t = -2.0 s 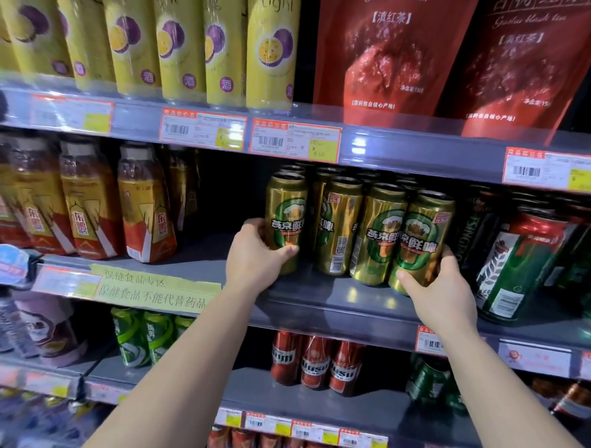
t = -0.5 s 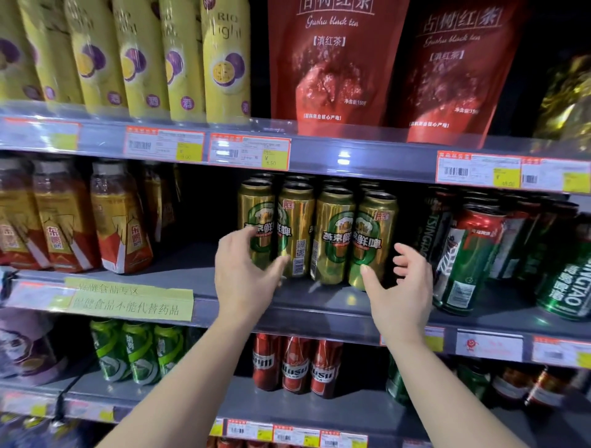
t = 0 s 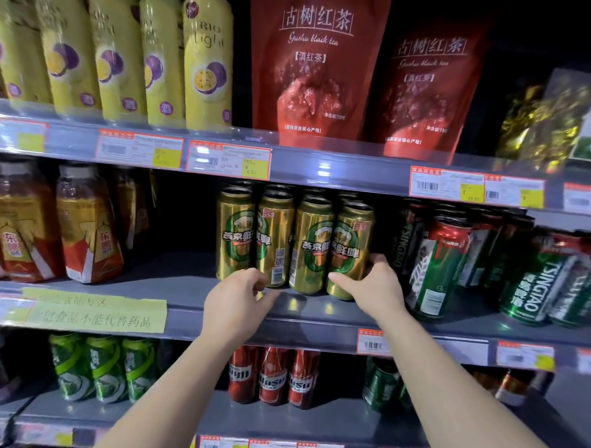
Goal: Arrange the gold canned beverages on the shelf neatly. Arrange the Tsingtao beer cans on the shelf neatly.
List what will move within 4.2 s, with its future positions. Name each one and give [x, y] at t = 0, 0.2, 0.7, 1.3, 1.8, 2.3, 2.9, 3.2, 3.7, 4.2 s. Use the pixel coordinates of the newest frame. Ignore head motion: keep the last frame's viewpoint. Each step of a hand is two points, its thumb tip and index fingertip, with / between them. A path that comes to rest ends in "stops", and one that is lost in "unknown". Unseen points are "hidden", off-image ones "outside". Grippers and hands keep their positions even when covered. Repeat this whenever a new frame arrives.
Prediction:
left hand: [277, 284]/[265, 277] [280, 286]/[264, 268] [273, 276]/[254, 260] [278, 268]/[261, 274] [273, 272]/[261, 263] [272, 278]/[261, 265] [249, 262]/[223, 249] [250, 262]/[225, 248] [241, 265]/[216, 242] [372, 292]/[354, 257]
right hand: [329, 273]/[361, 267] [333, 274]/[361, 256] [334, 278]/[353, 264] [313, 266]/[324, 250] [298, 233]/[313, 196] [261, 208]/[270, 189] [264, 210]/[280, 190] [274, 208]/[282, 191] [277, 212]/[284, 188] [411, 294]/[423, 292]

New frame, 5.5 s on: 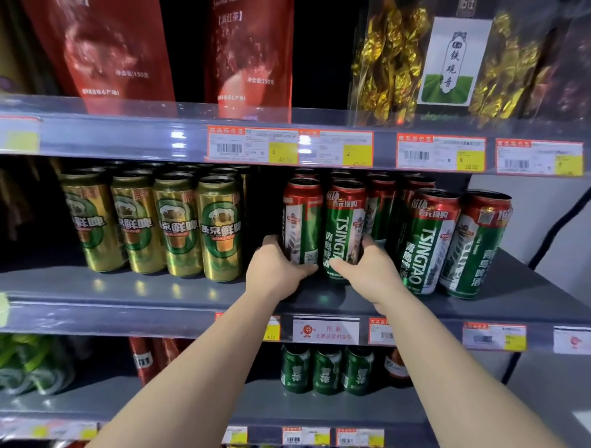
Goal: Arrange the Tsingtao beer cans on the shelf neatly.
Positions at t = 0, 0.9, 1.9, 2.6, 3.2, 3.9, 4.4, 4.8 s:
left hand: [317, 265]/[282, 245] [324, 273]/[282, 243] [303, 268]/[281, 244] [309, 268]/[275, 241] [307, 268]/[279, 243] [306, 268]/[287, 248] [311, 264]/[276, 236] [403, 286]/[378, 250]
right hand: [329, 257]/[347, 235] [326, 260]/[348, 241] [326, 261]/[347, 245] [331, 265]/[353, 238] [316, 269]/[342, 247] [322, 276]/[338, 248] [323, 268]/[348, 244] [425, 284]/[449, 256]

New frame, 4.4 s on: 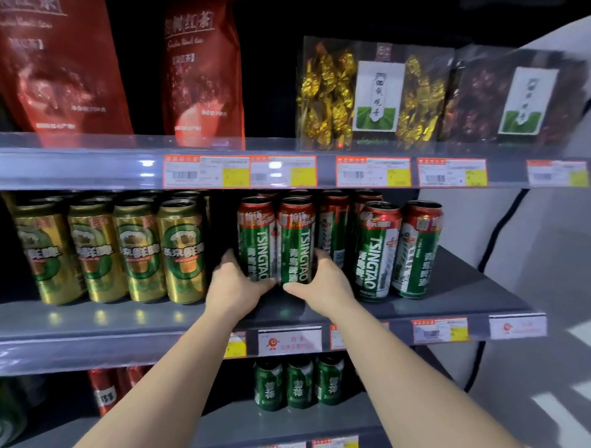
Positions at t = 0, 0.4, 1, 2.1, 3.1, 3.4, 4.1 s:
green and red Tsingtao can: [377, 251] [375, 251] [343, 242] [332, 242] stops
green and red Tsingtao can: [417, 249] [417, 249] [417, 249] [370, 244] stops
left hand: [275, 278]/[241, 254] [359, 291]/[336, 260] [331, 286]/[327, 287] [335, 289]/[337, 278] [277, 274]/[236, 252] [273, 274]/[236, 253] [273, 273]/[231, 251]
right hand: [285, 281]/[309, 256] [379, 287]/[398, 261] [332, 276]/[347, 265] [359, 283]/[381, 260] [347, 268]/[366, 256] [311, 281]/[311, 274] [301, 286]/[299, 279]

